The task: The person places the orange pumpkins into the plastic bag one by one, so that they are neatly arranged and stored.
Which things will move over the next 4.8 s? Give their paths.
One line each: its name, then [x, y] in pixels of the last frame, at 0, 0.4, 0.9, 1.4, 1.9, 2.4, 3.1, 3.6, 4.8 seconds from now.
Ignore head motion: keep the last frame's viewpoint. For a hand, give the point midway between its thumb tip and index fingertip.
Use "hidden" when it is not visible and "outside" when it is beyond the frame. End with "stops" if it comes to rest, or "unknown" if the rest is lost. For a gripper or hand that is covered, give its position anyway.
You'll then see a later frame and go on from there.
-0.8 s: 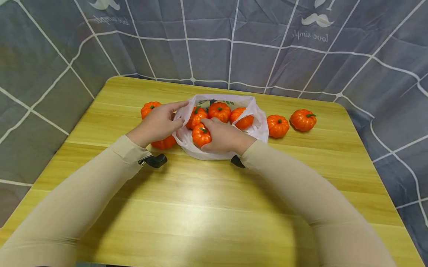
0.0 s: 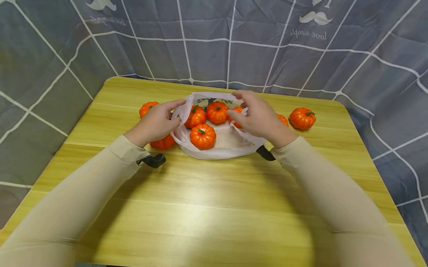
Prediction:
small orange pumpkin: [282, 120] [282, 120] [277, 124] [275, 123] [274, 123] [274, 122] [268, 101] [227, 123] [227, 138]
left hand: [181, 109] [183, 108] [182, 109] [183, 110] [185, 112] stops
right hand: [228, 105] [277, 102] [273, 116] [269, 121] [268, 122] [267, 121] [262, 100] [219, 123] [222, 137]

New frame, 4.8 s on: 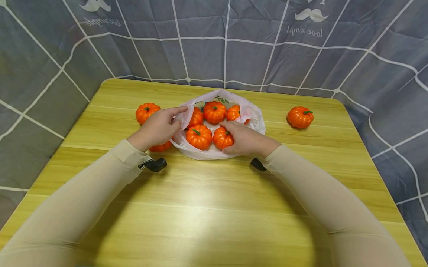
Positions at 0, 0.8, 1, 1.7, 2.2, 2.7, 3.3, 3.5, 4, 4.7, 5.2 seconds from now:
small orange pumpkin: [300, 117] [300, 117] [300, 117] [300, 117] [300, 117] [297, 115] [297, 113] [298, 114] [286, 103] [249, 118] [250, 125]
right hand: [219, 137] [221, 131] [229, 118] [285, 95] [284, 103] [294, 107] [295, 113] [295, 115] [280, 104] [244, 120] [243, 125]

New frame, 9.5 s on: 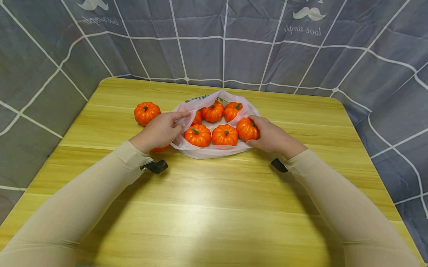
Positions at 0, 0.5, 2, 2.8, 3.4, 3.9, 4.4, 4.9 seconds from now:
left hand: [185, 119] [184, 119] [185, 120] [184, 117] [177, 114] [165, 115] [161, 124] [163, 129]
right hand: [245, 129] [246, 128] [248, 129] [251, 124] [252, 125] [261, 121] [257, 128] [261, 123]

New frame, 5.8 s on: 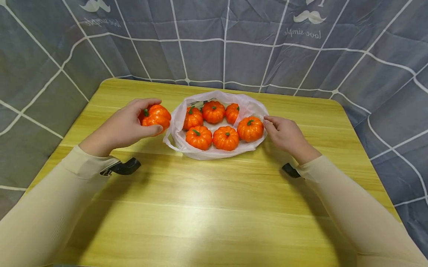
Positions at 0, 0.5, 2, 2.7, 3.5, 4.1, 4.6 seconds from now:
small orange pumpkin: [156, 119] [206, 121] [213, 119] [211, 118] [211, 118] hidden hidden
small orange pumpkin: [148, 114] [148, 114] [148, 114] [149, 114] [159, 95] [244, 116] [236, 118]
left hand: [161, 116] [208, 119] [215, 114] [146, 108] [160, 93] [243, 113] [236, 115]

